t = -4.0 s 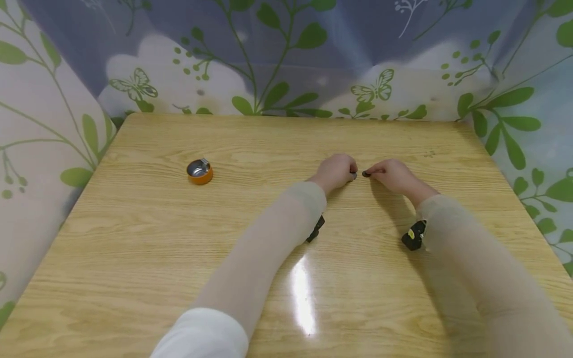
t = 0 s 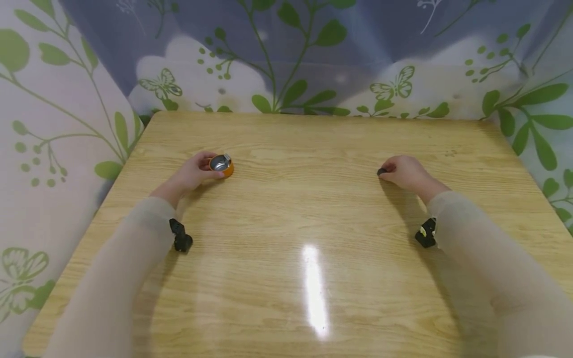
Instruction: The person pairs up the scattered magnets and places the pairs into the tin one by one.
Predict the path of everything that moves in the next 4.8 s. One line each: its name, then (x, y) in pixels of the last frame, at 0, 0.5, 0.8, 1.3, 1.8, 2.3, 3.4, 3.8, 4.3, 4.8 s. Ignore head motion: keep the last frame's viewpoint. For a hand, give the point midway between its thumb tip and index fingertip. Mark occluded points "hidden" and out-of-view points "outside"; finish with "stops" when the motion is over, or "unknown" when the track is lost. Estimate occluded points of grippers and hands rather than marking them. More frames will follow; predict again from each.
small black magnet: (379, 172) (380, 173) (373, 172) (359, 170) (344, 168) (327, 165) (293, 168) (285, 168) (271, 164) (250, 163)
small black magnet: (381, 171) (383, 172) (376, 171) (362, 169) (347, 166) (330, 165) (296, 166) (288, 166) (274, 162) (252, 161)
right hand: (376, 173) (376, 174) (370, 174) (356, 171) (343, 169) (328, 168) (295, 170) (287, 169) (274, 166) (253, 165)

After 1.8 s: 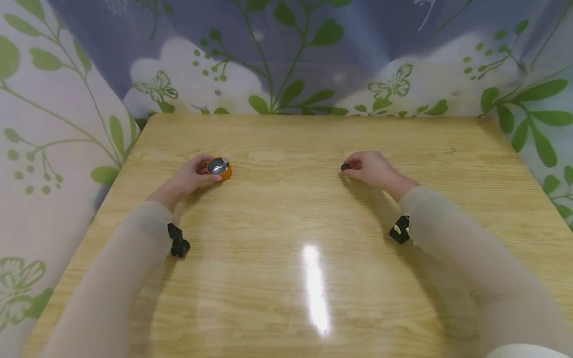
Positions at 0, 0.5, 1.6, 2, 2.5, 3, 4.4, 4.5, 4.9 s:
small black magnet: (343, 168) (326, 166) (292, 169) (283, 169) (269, 165) (248, 165) hidden hidden hidden
small black magnet: (346, 166) (329, 165) (295, 167) (286, 167) (272, 163) (250, 163) hidden hidden hidden
right hand: (342, 169) (327, 169) (294, 171) (285, 171) (272, 168) (251, 167) (228, 168) (229, 168) (236, 166)

